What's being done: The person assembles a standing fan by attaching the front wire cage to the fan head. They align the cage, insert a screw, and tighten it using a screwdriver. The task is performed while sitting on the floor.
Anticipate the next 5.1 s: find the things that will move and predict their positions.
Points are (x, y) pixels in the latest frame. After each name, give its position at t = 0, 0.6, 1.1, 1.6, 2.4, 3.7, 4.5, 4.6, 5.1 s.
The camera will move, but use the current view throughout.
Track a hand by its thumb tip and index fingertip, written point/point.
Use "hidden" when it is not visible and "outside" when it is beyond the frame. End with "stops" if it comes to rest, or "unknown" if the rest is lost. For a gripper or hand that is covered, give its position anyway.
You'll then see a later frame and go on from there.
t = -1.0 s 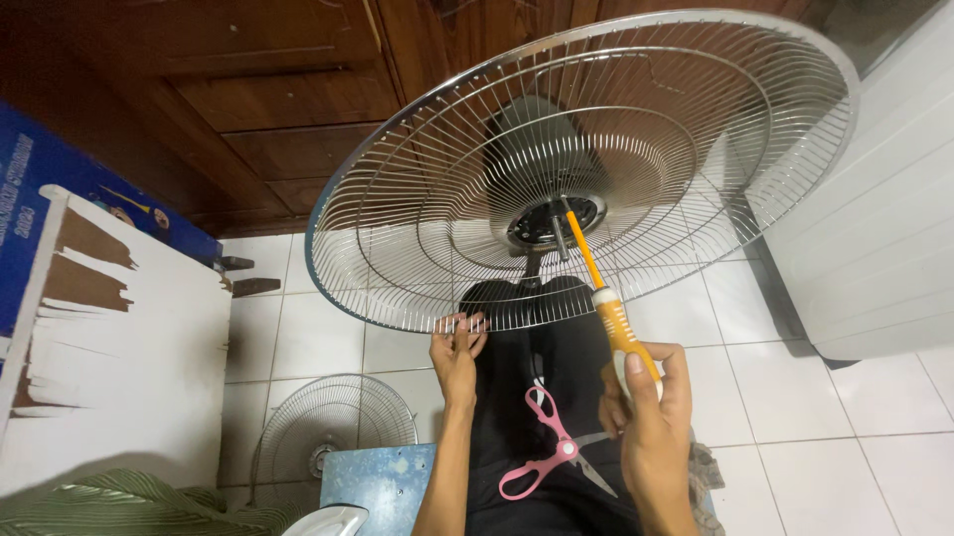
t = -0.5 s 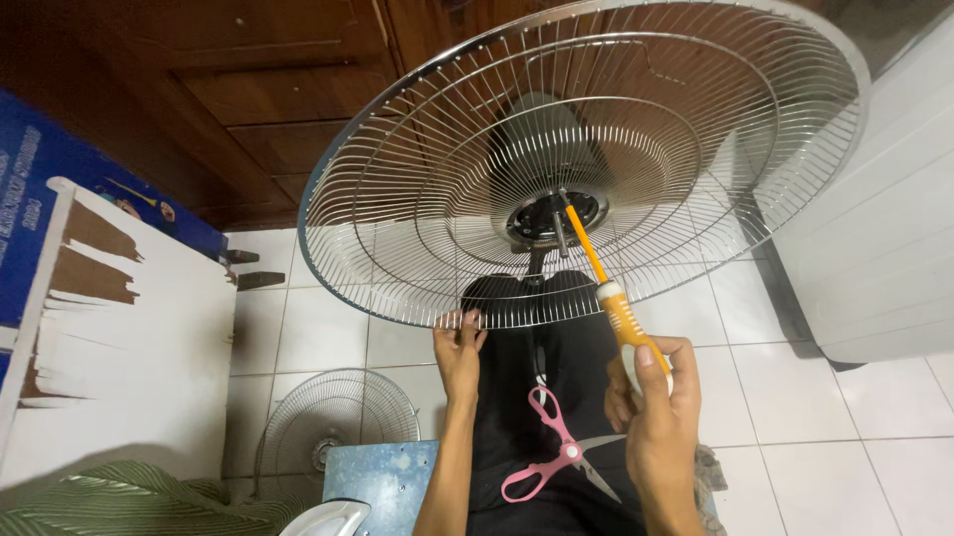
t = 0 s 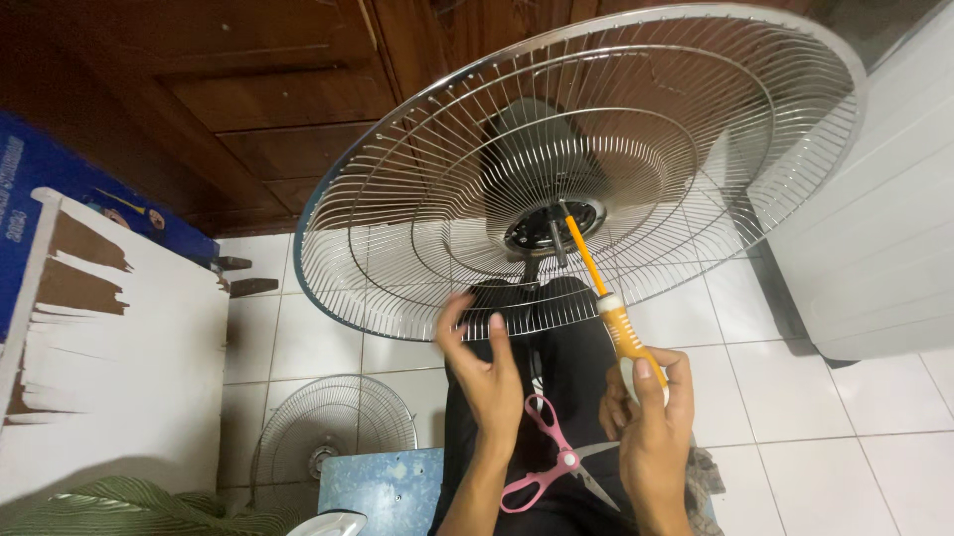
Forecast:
orange and white screwdriver: (611, 307) (604, 319) (609, 350) (616, 381) (618, 367) (596, 314) (602, 311) (604, 312) (620, 327)
left hand: (498, 316)/(470, 304) (567, 231)/(557, 227) (571, 237)/(580, 242) (575, 252)/(581, 251) (580, 250)/(588, 248) (606, 317)/(619, 315) (391, 299)/(294, 307) (389, 290)/(357, 282) (381, 310)/(412, 313)
right hand: (643, 362)/(637, 357) (619, 373)/(629, 356) (621, 392)/(624, 371) (621, 432)/(624, 417) (649, 409)/(616, 401) (637, 384)/(617, 370) (617, 357)/(615, 336) (615, 357)/(617, 336) (648, 369)/(640, 353)

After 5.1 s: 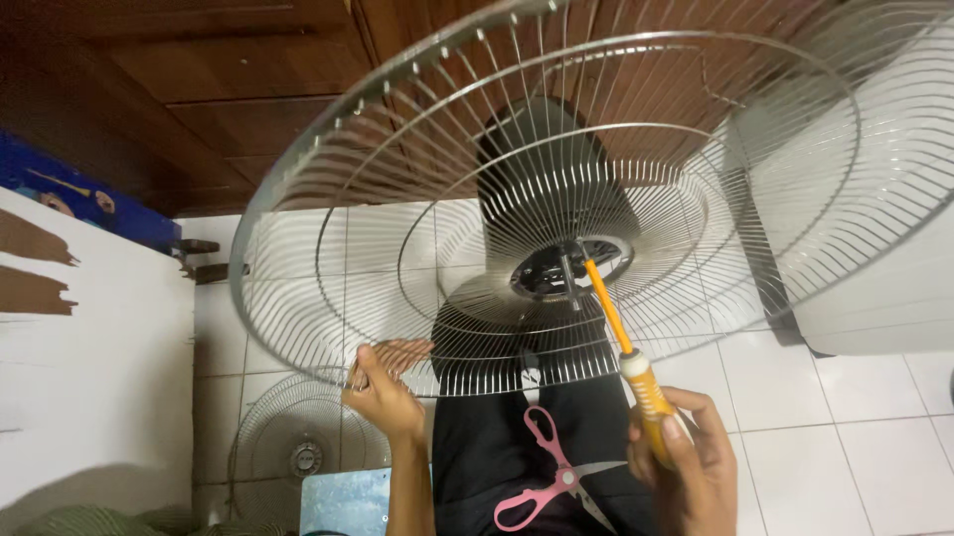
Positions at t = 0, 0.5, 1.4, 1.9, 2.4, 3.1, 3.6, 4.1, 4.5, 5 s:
orange and white screwdriver: (635, 366) (652, 380) (649, 367) (647, 379) (640, 372) (647, 380) (642, 386) (656, 390) stops
chrome wire fan cage: (581, 216) (574, 226) (577, 255) (581, 268) (571, 247) (577, 244) (571, 242) (570, 241) (571, 256) (574, 258)
left hand: (366, 342)/(401, 341) (361, 364)/(396, 367) (368, 369)/(372, 365) (355, 377)/(337, 407) (341, 383)/(321, 404) (341, 365)/(323, 369) (338, 354)/(364, 364) (342, 359)/(336, 361) (351, 363)/(361, 370) (352, 365)/(349, 378)
right hand: (667, 420)/(655, 395) (683, 440)/(693, 418) (676, 429)/(684, 415) (666, 441)/(679, 418) (656, 434)/(673, 408) (653, 441)/(683, 426) (645, 452)/(690, 443) (672, 462)/(700, 448) (704, 441)/(652, 420) (704, 441)/(658, 437)

